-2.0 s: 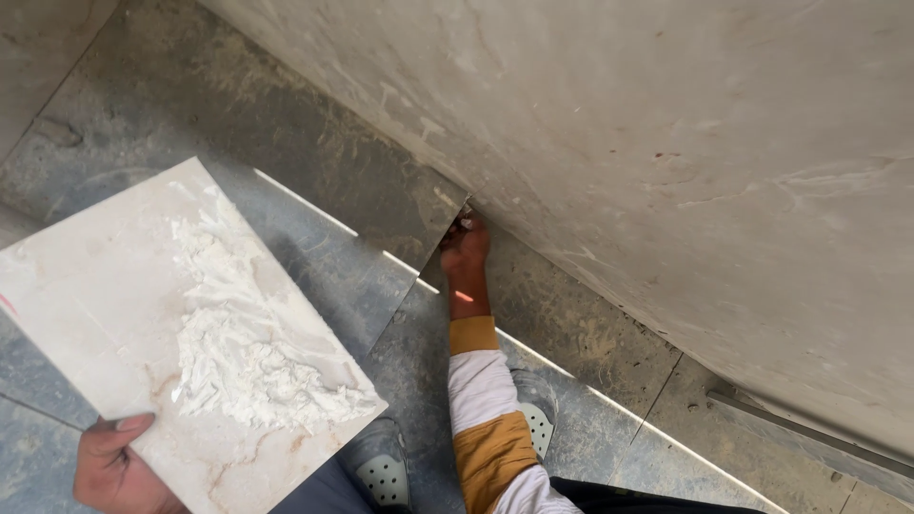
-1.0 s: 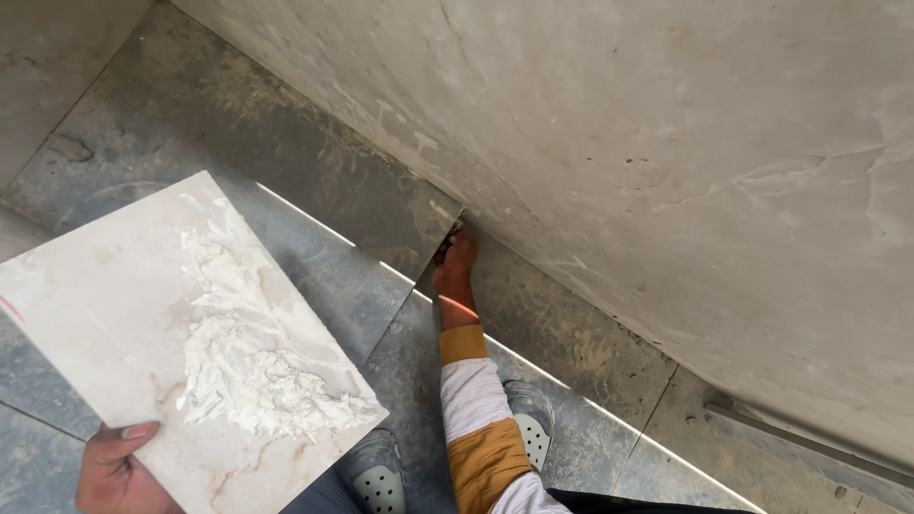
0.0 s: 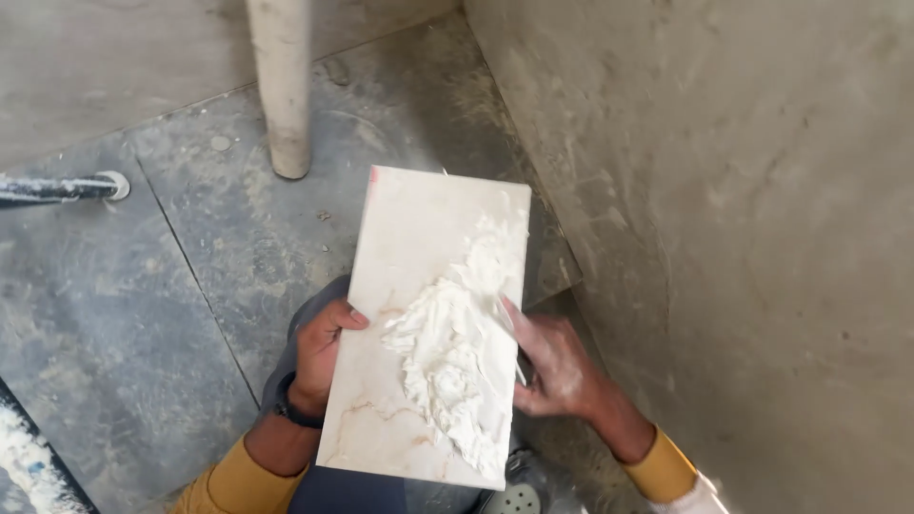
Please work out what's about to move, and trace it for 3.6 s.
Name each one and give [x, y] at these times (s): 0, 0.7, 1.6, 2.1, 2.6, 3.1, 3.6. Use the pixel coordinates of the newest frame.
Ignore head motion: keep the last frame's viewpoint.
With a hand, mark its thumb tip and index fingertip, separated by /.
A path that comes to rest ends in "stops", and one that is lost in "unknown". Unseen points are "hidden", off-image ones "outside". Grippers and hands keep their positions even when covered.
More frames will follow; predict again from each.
beige marbled tile with white paste: [428, 323] [438, 316] [439, 310] [439, 303] [435, 308] [423, 306] [392, 284]
left hand: [355, 315]/[402, 298] [370, 314]/[399, 305] [370, 321]/[384, 317] [369, 317]/[377, 313] [363, 321]/[367, 319] [348, 310]/[377, 298] [337, 298]/[364, 269]
right hand: [504, 378]/[499, 298] [550, 402]/[508, 343] [531, 376]/[472, 338] [558, 366]/[521, 314] [545, 376]/[527, 333] [543, 357]/[506, 321] [606, 291]/[585, 281]

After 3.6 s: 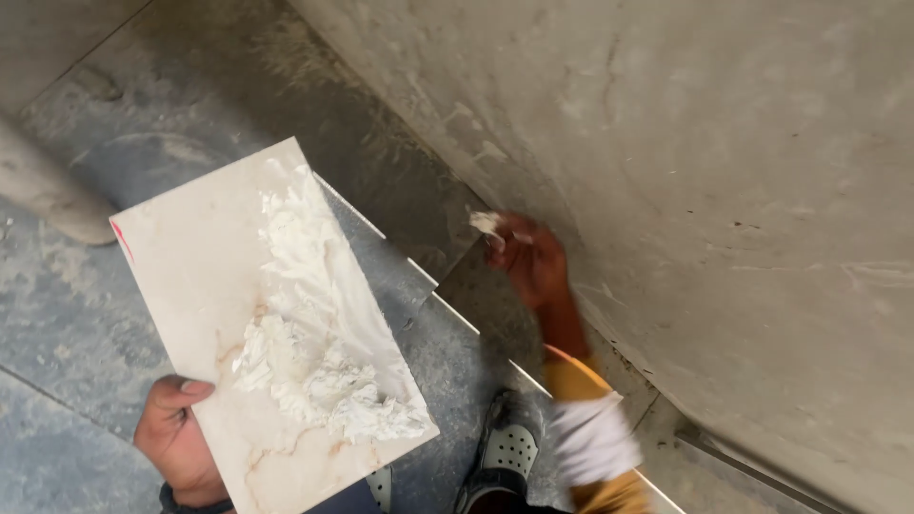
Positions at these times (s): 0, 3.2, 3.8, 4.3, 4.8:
beige marbled tile with white paste: [271, 328] hidden [330, 338] [385, 343] [436, 347]
right hand: [512, 236]/[489, 234] [505, 230]/[496, 228] [571, 332]/[509, 294] [552, 394]/[508, 328] [531, 364]/[525, 307]

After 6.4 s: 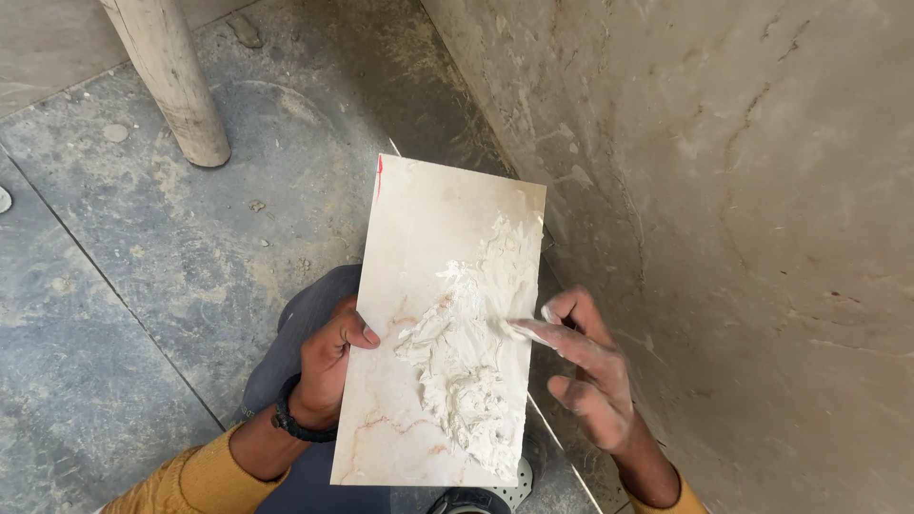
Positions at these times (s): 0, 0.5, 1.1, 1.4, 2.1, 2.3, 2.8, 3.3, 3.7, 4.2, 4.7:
beige marbled tile with white paste: [444, 317] [436, 314] [432, 316] [433, 310] [439, 317] [440, 319] [433, 312] [389, 286] [344, 268] [346, 284] [341, 293]
left hand: [371, 340]/[368, 346] [364, 336]/[361, 342] [354, 334]/[355, 334] [357, 323]/[392, 301] [367, 325]/[364, 326] [364, 327]/[360, 332] [360, 323]/[357, 324] [314, 300]/[354, 277] [265, 319]/[275, 314] [272, 329]/[287, 308] [257, 337]/[270, 329]
right hand: [558, 385]/[525, 326] [546, 427]/[504, 371] [546, 380]/[514, 327] [574, 392]/[552, 357] [592, 410]/[546, 337] [558, 397]/[537, 293] [567, 360]/[567, 311] [622, 328]/[592, 298] [544, 281]/[537, 266] [537, 251]/[535, 253] [542, 242]/[538, 233]

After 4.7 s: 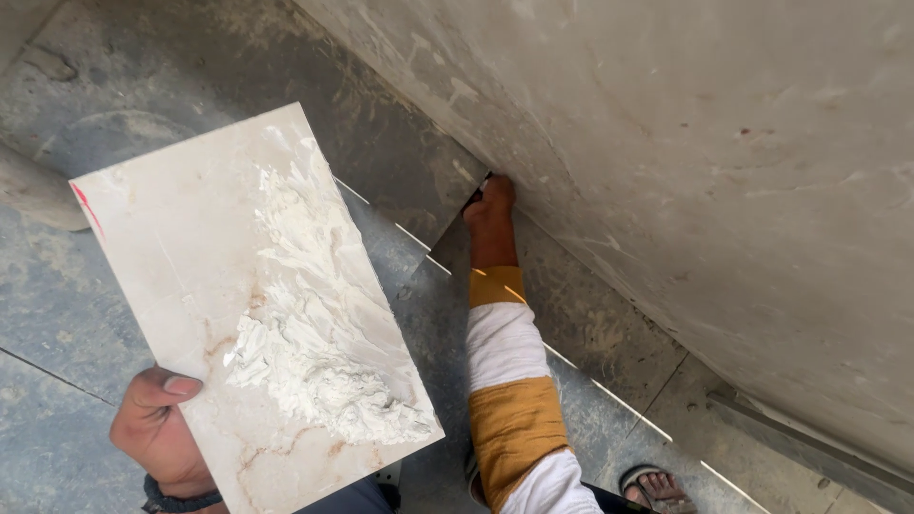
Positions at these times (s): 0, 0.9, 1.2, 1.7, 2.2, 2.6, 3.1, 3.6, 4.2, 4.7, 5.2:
beige marbled tile with white paste: [261, 310] [257, 302] [256, 304] [270, 302] [274, 309] [262, 301] [275, 299] [348, 317] [336, 314] [310, 307] [319, 313]
left hand: [183, 387]/[191, 375] [191, 376]/[195, 392] [193, 382]/[195, 393] [199, 389]/[202, 386] [204, 383]/[203, 378] [202, 376]/[200, 359] [211, 376]/[226, 316] [251, 359]/[274, 328] [235, 362]/[284, 303] [212, 355]/[269, 296] [216, 359]/[248, 335]
right hand: [488, 170]/[480, 162] [480, 190]/[477, 188] [482, 185]/[481, 182] [499, 183]/[498, 181] [506, 215]/[502, 208] [492, 182]/[483, 179] [514, 229]/[507, 210] [452, 347]/[413, 278] [461, 320]/[422, 269] [475, 332]/[424, 319] [452, 307]/[435, 268]

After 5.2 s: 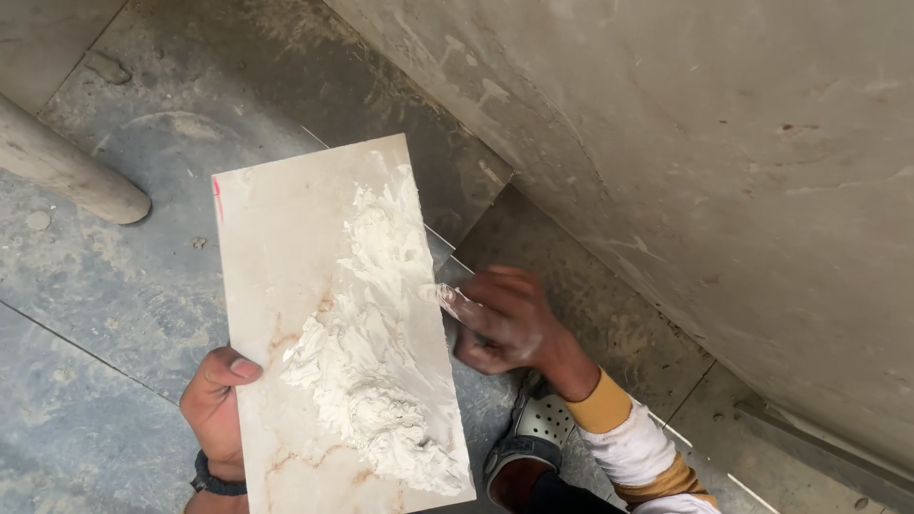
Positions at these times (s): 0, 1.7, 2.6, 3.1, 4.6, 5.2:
beige marbled tile with white paste: [337, 326] hidden [247, 310] [276, 298] [371, 332] [381, 330]
right hand: [466, 323]/[449, 288] [503, 190]/[495, 187] [515, 193]/[511, 203] [516, 199]/[510, 192] [493, 364]/[463, 322] [483, 459]/[435, 409]

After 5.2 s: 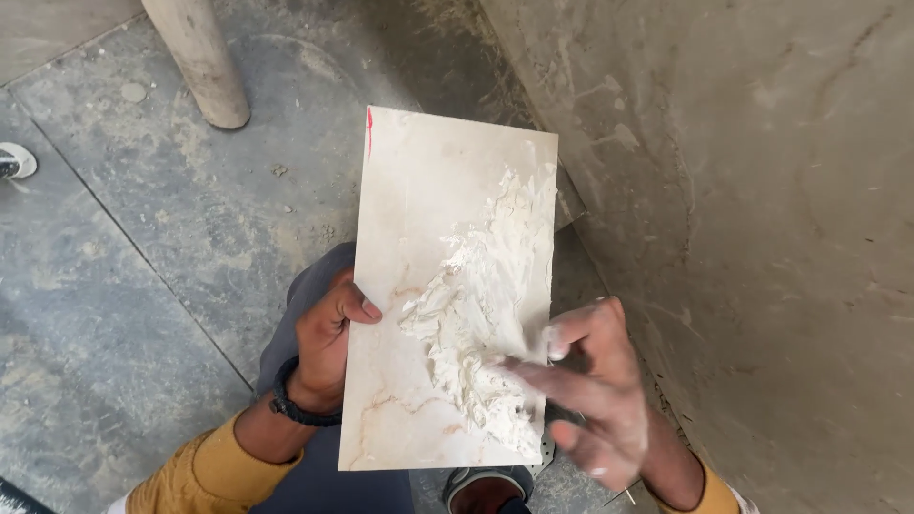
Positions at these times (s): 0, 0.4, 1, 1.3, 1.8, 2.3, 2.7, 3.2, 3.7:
beige marbled tile with white paste: [451, 290] [453, 292] [444, 297] [437, 294] [408, 285] [396, 277] [402, 277] [396, 274] [401, 260]
left hand: [371, 316]/[374, 316] [368, 313]/[394, 293] [358, 324]/[371, 321] [352, 325]/[352, 329] [325, 329]/[322, 339] [323, 335]/[327, 345] [334, 337]/[334, 344] [328, 335]/[330, 342] [336, 329]/[334, 338]
right hand: [557, 422]/[512, 368] [628, 413]/[565, 369] [574, 383]/[545, 331] [637, 367]/[573, 350] [572, 218]/[570, 197] [571, 226]/[569, 216] [563, 215]/[560, 198] [583, 246]/[581, 229] [570, 239]/[569, 228]

